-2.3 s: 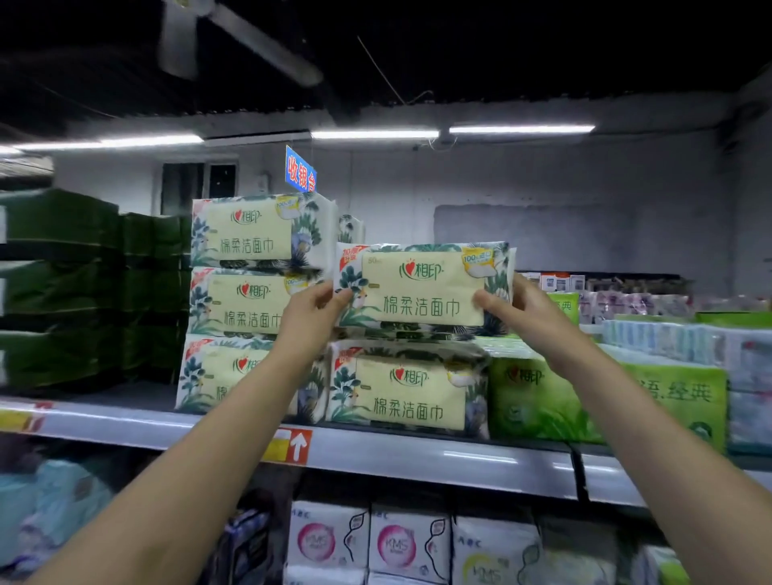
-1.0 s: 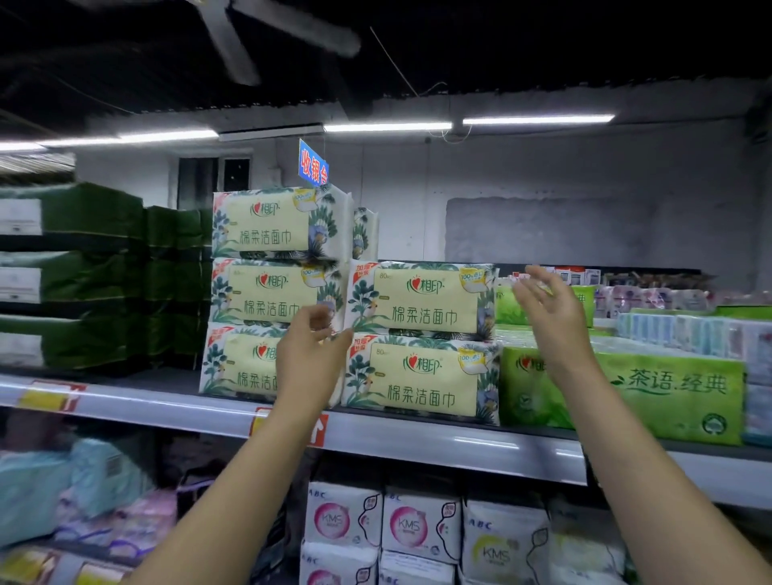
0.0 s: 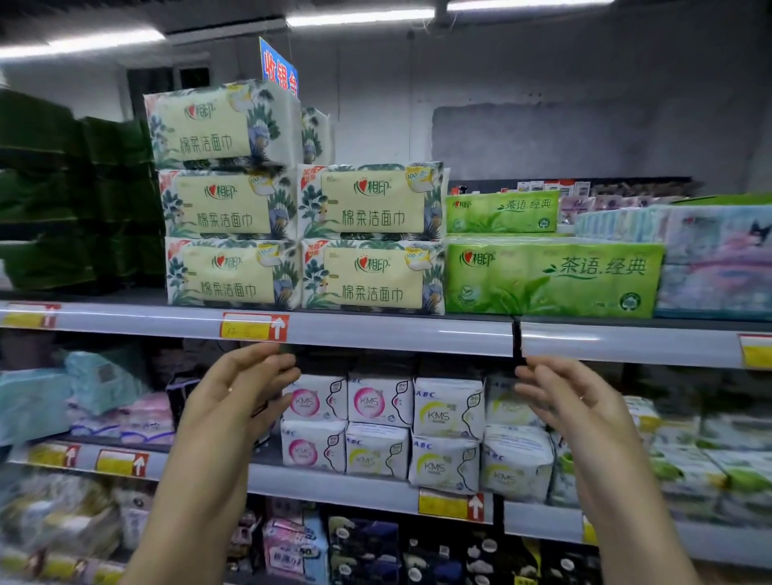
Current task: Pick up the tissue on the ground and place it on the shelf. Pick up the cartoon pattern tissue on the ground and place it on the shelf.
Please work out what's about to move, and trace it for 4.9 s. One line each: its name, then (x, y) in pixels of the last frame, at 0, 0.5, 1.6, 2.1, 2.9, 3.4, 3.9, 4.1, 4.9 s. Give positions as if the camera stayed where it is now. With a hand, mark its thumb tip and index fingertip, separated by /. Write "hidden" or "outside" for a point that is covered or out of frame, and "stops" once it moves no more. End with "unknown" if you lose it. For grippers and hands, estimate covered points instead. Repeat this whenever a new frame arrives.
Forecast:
left hand: (273, 357)/(285, 346) (234, 446)/(251, 434) outside outside outside (32, 570)/(41, 572) outside outside outside
right hand: (539, 367)/(524, 360) (515, 416)/(503, 413) (205, 484)/(192, 479) (196, 479)/(185, 473) (194, 516)/(183, 512) (196, 575)/(186, 579) outside outside outside

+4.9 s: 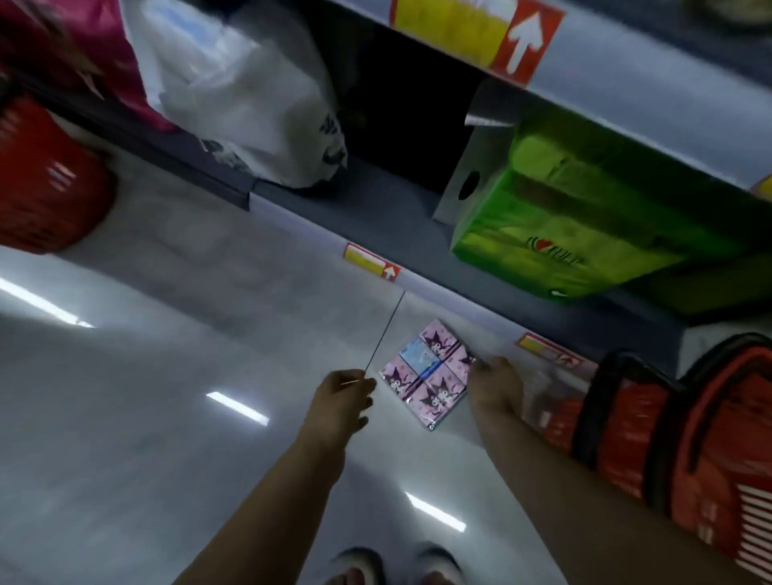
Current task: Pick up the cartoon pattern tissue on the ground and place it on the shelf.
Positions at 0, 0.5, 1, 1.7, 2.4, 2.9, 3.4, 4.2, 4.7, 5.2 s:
pink and blue cartoon tissue pack: (429, 373) (429, 373) (409, 386) (398, 386) hidden hidden hidden hidden hidden hidden
left hand: (371, 381)/(367, 374) (403, 386)/(392, 389) (381, 377)/(392, 395) (370, 395)/(360, 396) unknown
right hand: (486, 363)/(485, 360) (468, 331)/(481, 338) (454, 361)/(452, 383) (459, 383)/(453, 400) unknown

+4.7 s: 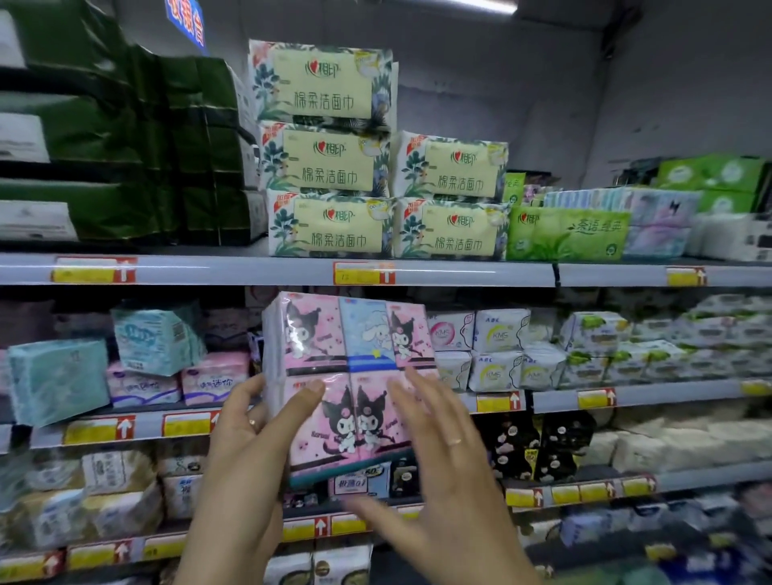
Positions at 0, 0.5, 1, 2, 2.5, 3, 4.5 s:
pink and blue cartoon tissue pack: (356, 384) (374, 385) (426, 369) (652, 356) (746, 333) (721, 303) outside
left hand: (325, 380)/(293, 354) (410, 411)/(348, 363) (368, 427)/(328, 385) (693, 418)/(570, 362) outside/(646, 334) (744, 326)/(660, 300) outside
right hand: (334, 512)/(382, 370) (362, 472)/(419, 370) (407, 444)/(425, 383) (741, 386)/(668, 361) outside/(753, 342) outside/(729, 320) outside

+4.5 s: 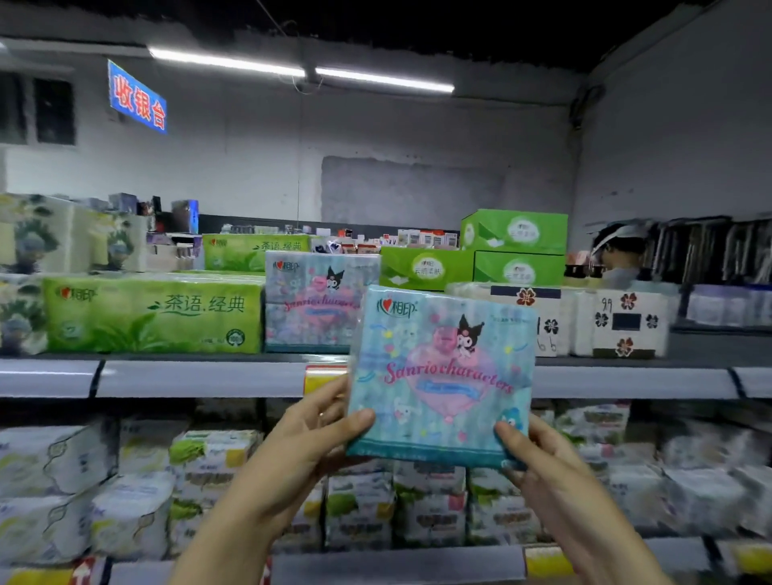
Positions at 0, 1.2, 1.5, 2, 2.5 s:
pink and blue cartoon tissue pack: (442, 376) (322, 295) (320, 296) (322, 300) (320, 305)
left hand: (379, 420)/(376, 378) (270, 316)/(269, 333) (269, 315)/(271, 322) (274, 315)/(270, 332) (269, 325)/(256, 352)
right hand: (493, 424)/(482, 409) (360, 320)/(363, 308) (356, 322)/(364, 313) (357, 324)/(369, 318) (351, 332)/(365, 329)

